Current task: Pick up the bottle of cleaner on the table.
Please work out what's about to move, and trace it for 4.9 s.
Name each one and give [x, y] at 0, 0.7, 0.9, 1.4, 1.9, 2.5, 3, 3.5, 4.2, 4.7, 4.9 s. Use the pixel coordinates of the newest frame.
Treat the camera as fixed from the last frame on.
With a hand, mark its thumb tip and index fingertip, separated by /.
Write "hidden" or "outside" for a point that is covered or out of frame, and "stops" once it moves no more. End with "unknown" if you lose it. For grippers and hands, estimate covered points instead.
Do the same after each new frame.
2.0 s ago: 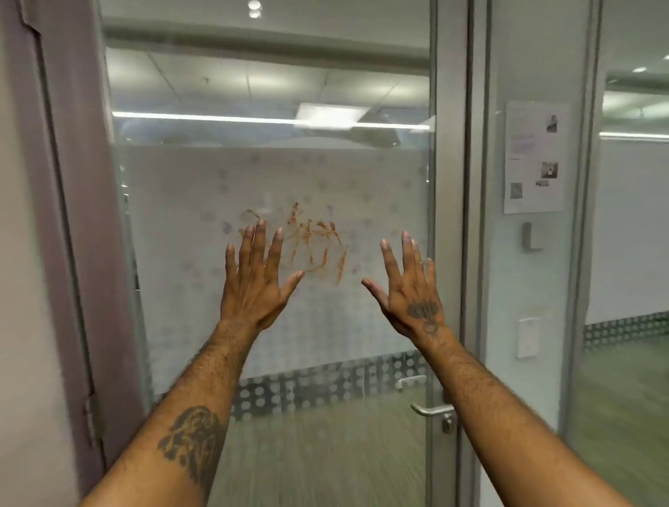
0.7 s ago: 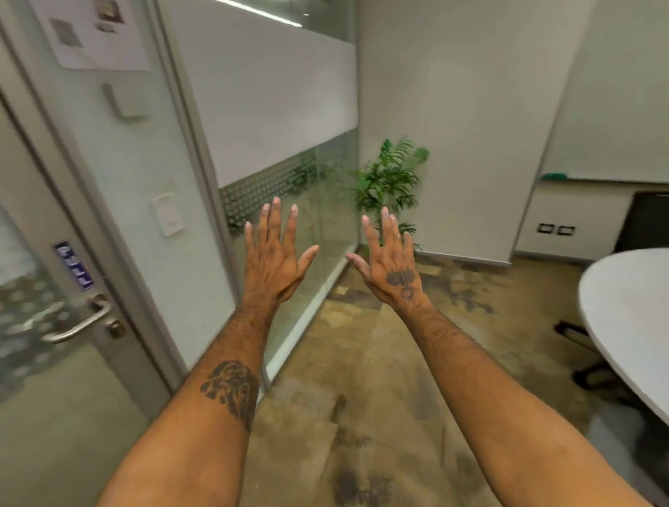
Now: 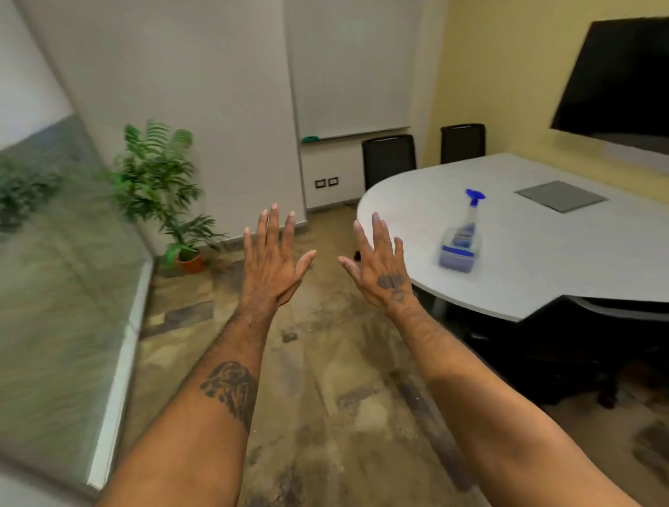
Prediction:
clear spray bottle with blue trigger: [469, 222] [469, 222] [469, 222] [469, 222] [469, 222] [469, 222] [469, 219] [473, 211] [450, 181] [414, 180] [391, 184]
left hand: [311, 253]/[288, 214] [446, 232]/[431, 200] [456, 227]/[443, 197] [461, 202]/[451, 180] [461, 194]/[455, 178] [465, 211]/[457, 202] [470, 225]/[464, 223] [474, 220]/[466, 218] [452, 192]/[445, 188] [415, 194]/[406, 186] [395, 198]/[384, 190]
right hand: [342, 260]/[361, 223] [467, 239]/[488, 214] [476, 235]/[495, 211] [480, 208]/[497, 195] [476, 201]/[493, 193] [478, 207]/[488, 205] [468, 211]/[476, 213] [473, 201]/[477, 203] [451, 164]/[456, 166] [415, 162]/[414, 163] [392, 164]/[391, 169]

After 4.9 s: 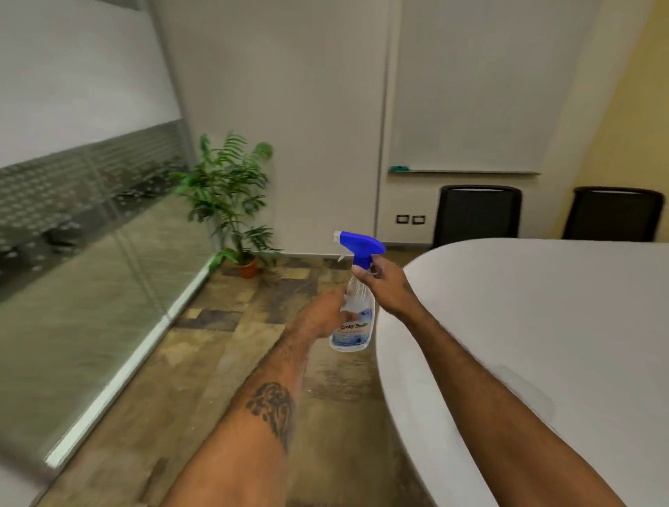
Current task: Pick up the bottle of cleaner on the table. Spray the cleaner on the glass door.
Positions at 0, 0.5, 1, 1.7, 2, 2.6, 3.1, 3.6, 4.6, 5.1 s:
clear spray bottle with blue trigger: [355, 295] [112, 344] outside hidden hidden hidden hidden hidden hidden hidden
left hand: [361, 317]/[356, 294] [123, 376]/[114, 347] outside unknown
right hand: [353, 268]/[357, 272] [80, 320]/[109, 327] outside unknown

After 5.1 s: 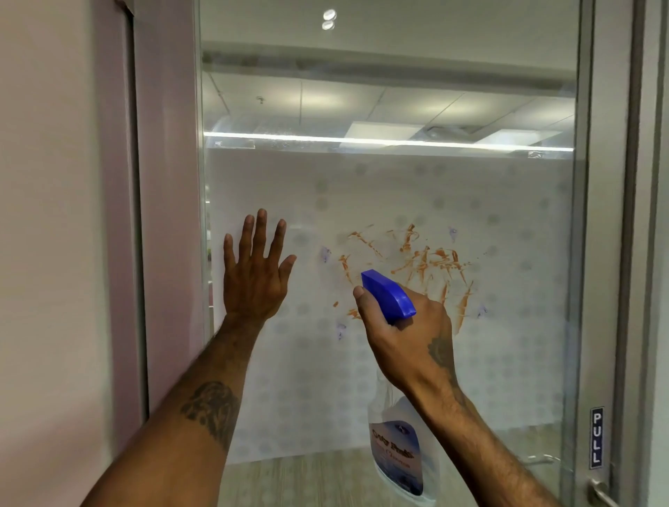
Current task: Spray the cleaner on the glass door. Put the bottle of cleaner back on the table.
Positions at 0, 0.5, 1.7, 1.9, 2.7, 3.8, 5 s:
clear spray bottle with blue trigger: [395, 389] [513, 403] outside outside outside hidden hidden
left hand: [292, 257]/[275, 219] [290, 258]/[274, 220] [292, 257]/[276, 220] [291, 257]/[276, 222] [552, 496]/[540, 461] unknown
right hand: [362, 288]/[373, 319] [488, 287]/[484, 301] [438, 393]/[462, 442] [458, 396]/[456, 422] outside unknown

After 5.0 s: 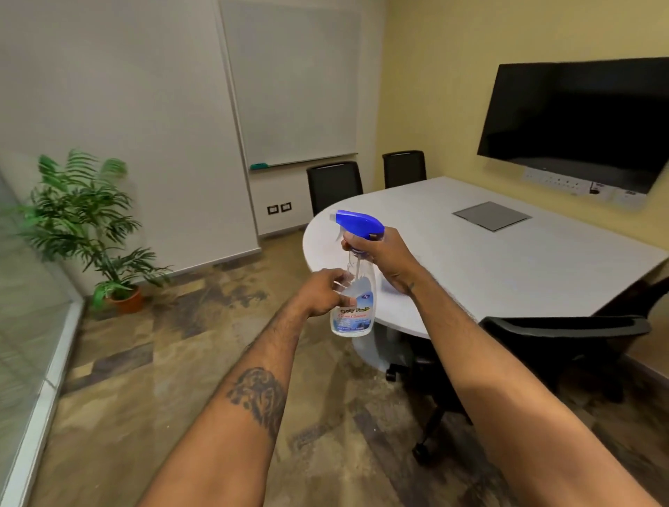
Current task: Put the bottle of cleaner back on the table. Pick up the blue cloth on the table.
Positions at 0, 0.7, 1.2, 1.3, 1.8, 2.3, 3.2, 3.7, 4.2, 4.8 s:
clear spray bottle with blue trigger: [356, 275] [407, 237] [412, 226] [415, 225] [434, 226] [442, 234] [437, 254] stops
folded blue cloth: hidden hidden [397, 282] [397, 282] [397, 282] [397, 282] [401, 284] [402, 265] [409, 219] [370, 203]
left hand: [353, 302]/[349, 280] [401, 256]/[402, 242] [405, 244]/[408, 233] [409, 241]/[411, 231] [431, 238]/[430, 232] [406, 265]/[406, 256] [403, 282]/[400, 277] [406, 264]/[408, 261] [412, 216]/[412, 215] [368, 197]/[355, 193]
right hand: [346, 235]/[348, 230] [401, 207]/[408, 202] [406, 202]/[412, 202] [409, 201]/[415, 200] [431, 206]/[437, 204] [440, 221]/[445, 220] [435, 245]/[440, 243] [436, 249]/[446, 245] [428, 220]/[421, 234] [377, 199]/[380, 198]

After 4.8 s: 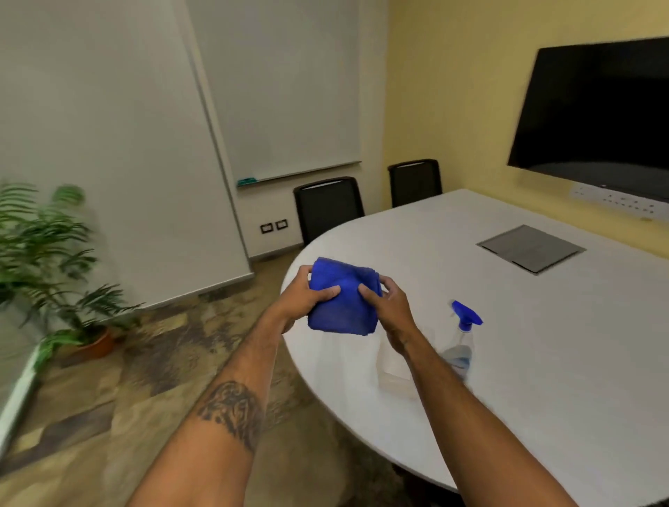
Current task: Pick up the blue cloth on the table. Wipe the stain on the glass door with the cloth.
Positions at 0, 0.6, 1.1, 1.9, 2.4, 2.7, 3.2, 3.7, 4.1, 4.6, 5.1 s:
folded blue cloth: [344, 297] [57, 370] hidden hidden hidden hidden hidden hidden hidden hidden hidden
left hand: [342, 286]/[323, 270] [15, 369]/outside unknown
right hand: [358, 285]/[366, 277] [81, 334]/[89, 319] unknown

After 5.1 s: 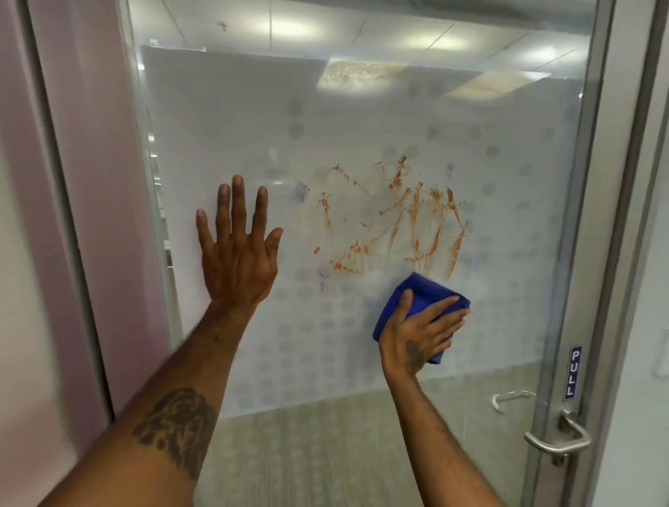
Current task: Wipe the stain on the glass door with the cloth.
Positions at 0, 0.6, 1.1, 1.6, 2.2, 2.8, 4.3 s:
folded blue cloth: [420, 318] [460, 278] [468, 260] [482, 227] [434, 182] [385, 194] [359, 262]
left hand: [276, 228]/[252, 188] [275, 229]/[251, 188] [275, 229]/[251, 188] [276, 229]/[251, 188] [269, 222]/[250, 179] [263, 201]/[238, 156] [261, 200]/[237, 156]
right hand: [409, 291]/[452, 299] [447, 260]/[487, 252] [451, 244]/[492, 230] [478, 206]/[515, 198] [405, 168]/[443, 139] [354, 200]/[373, 157] [328, 274]/[341, 230]

